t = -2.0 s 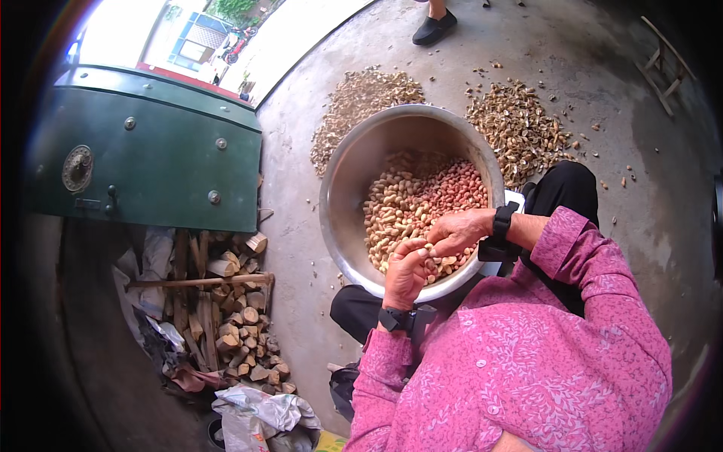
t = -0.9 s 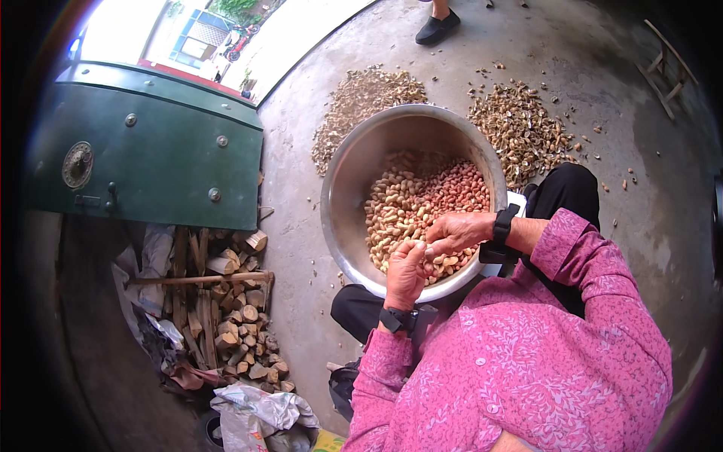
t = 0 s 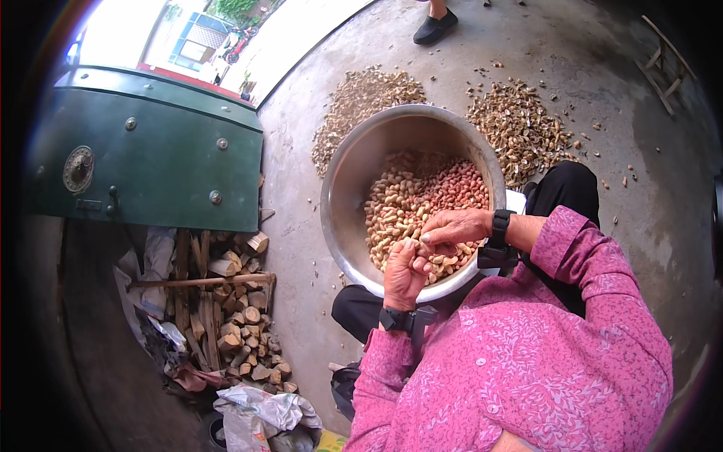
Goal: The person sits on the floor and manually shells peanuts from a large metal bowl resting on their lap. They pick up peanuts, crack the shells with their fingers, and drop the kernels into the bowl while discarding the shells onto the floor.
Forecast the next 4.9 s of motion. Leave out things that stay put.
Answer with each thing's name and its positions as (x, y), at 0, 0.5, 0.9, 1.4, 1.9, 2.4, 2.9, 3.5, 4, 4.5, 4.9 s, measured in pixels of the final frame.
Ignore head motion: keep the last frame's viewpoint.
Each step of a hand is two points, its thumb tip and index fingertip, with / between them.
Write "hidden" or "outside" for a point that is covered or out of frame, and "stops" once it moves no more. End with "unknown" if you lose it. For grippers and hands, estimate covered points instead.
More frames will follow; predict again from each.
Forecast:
left hand: (407, 242)/(413, 244) (410, 241)/(407, 237) (410, 243)/(407, 238) (414, 244)/(422, 234) (350, 249)/(360, 243) (345, 211)/(354, 207) (354, 193)/(364, 193) (364, 195)/(374, 193) (371, 193)/(381, 192) (376, 193)/(385, 192) (385, 193)/(393, 193)
right hand: (426, 240)/(437, 254) (423, 214)/(427, 229) (427, 223)/(420, 229) (433, 190)/(427, 225) (456, 190)/(460, 184) (485, 231)/(485, 209) (427, 211)/(431, 203) (463, 176)/(465, 173) (470, 183)/(469, 183) (468, 183)/(464, 182) (462, 215)/(465, 211)

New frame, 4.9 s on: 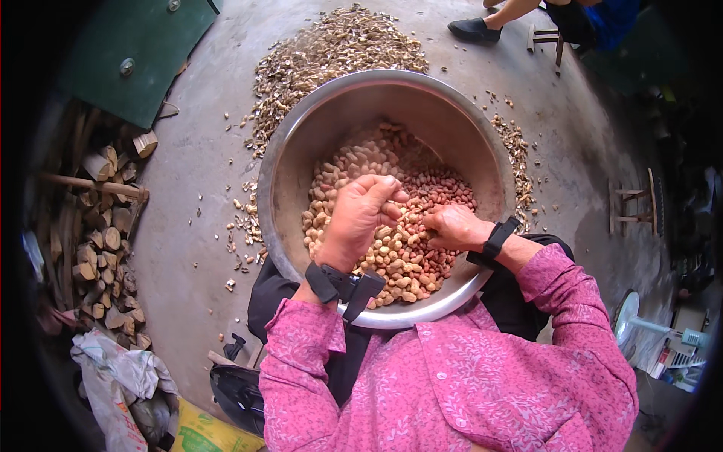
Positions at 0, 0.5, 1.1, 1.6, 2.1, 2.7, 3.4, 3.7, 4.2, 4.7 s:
peanut in shell: hidden hidden (407, 210) (420, 214) (420, 218) (417, 221) (420, 216) (422, 224) (414, 221) (411, 204)
left hand: (389, 179)/(398, 185) (391, 183)/(399, 190) (404, 207)/(405, 206) (418, 221)/(420, 209) (418, 229)/(421, 222) (419, 230)/(421, 229) (420, 221)/(429, 216) (424, 223)/(428, 228) (412, 220)/(415, 226) (411, 210)/(404, 201)
right hand: (435, 235)/(437, 231) (451, 203)/(456, 200) (416, 220)/(422, 209) (423, 218)/(426, 220) (419, 228)/(423, 231) (420, 225)/(427, 234) (422, 203)/(404, 203) (410, 231)/(390, 199) (400, 236)/(375, 216) (432, 179)/(411, 200)

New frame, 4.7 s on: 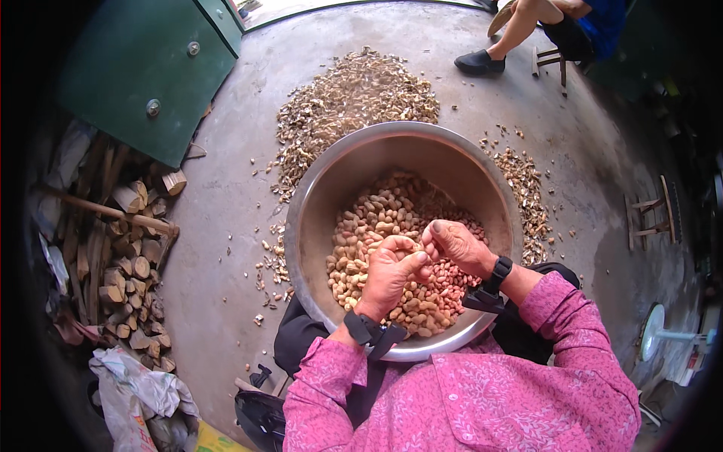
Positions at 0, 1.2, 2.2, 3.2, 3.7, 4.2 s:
peanut in shell: (423, 247) (419, 241) (511, 172) hidden hidden hidden
left hand: (421, 253)/(415, 244) (413, 247)/(417, 238) (418, 250)/(425, 248) (385, 239)/(400, 242) (388, 236)/(403, 242) (411, 241)/(420, 246)
right hand: (439, 223)/(423, 243) (425, 231)/(429, 245) (525, 156)/(504, 170) (441, 230)/(442, 227) (437, 246)/(440, 247) (449, 251)/(453, 247)

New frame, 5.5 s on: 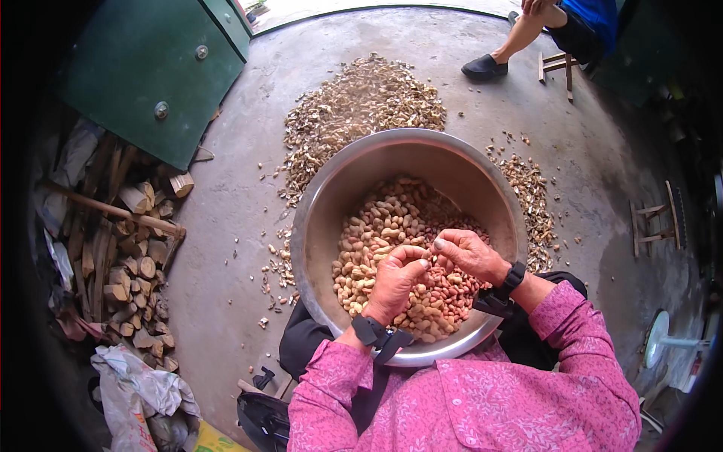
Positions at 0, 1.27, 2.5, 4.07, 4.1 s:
left hand: (424, 259)/(426, 254) (428, 264)/(433, 255) (431, 272)/(433, 268) (432, 266)/(432, 262) (430, 263)/(430, 259)
right hand: (438, 242)/(434, 254) (434, 260)/(434, 269) (432, 270)/(437, 279) (450, 245)/(451, 259) (455, 237)/(456, 252)

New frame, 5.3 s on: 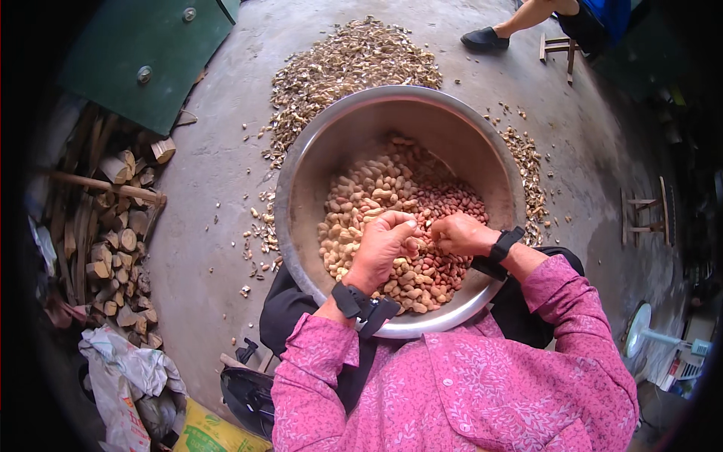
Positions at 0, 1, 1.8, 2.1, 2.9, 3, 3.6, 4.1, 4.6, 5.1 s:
left hand: (413, 221)/(415, 222) (424, 232)/(427, 229) (426, 236)/(426, 233) (438, 249)/(438, 245) (427, 230)/(429, 222) (428, 233)/(430, 225) (413, 224)/(419, 220) (419, 225)/(425, 212) (423, 231)/(428, 218) (407, 217)/(409, 209)
right hand: (446, 238)/(446, 239) (435, 232)/(435, 233) (435, 239)/(427, 227) (430, 277)/(403, 228) (438, 210)/(423, 228) (435, 215)/(428, 238) (437, 225)/(428, 234) (442, 210)/(432, 221) (432, 216)/(428, 223) (520, 136)/(492, 140)

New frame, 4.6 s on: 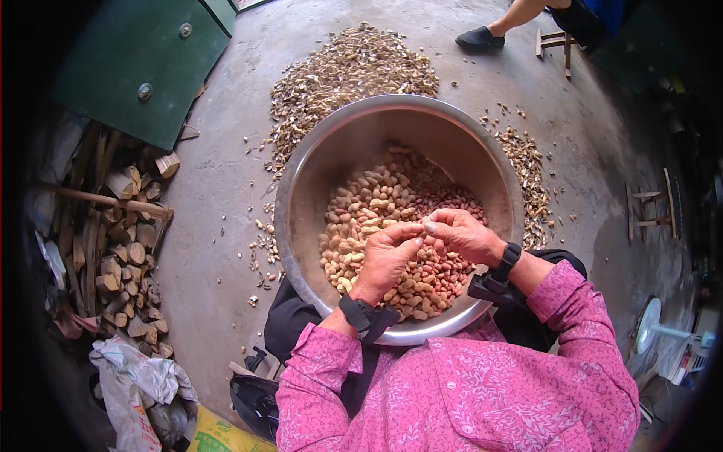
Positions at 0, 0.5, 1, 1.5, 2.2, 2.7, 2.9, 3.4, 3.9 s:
peanut in shell: hidden hidden hidden (438, 240) (428, 243) (426, 246) (433, 254) (430, 258) (426, 241)
left hand: (420, 240)/(425, 226) (404, 227)/(406, 218) (398, 227)/(402, 220) (421, 236)/(424, 238) (429, 249)/(431, 243) (427, 248)/(429, 244) (433, 259)/(434, 254) (433, 264)/(431, 266) (431, 251)/(432, 250)
right hand: (429, 224)/(426, 231) (515, 138)/(486, 143) (437, 222)/(436, 218) (446, 243)/(448, 236) (436, 238)/(434, 241) (430, 264)/(408, 238) (426, 286)/(400, 236) (419, 289)/(399, 254) (417, 252)/(401, 250)

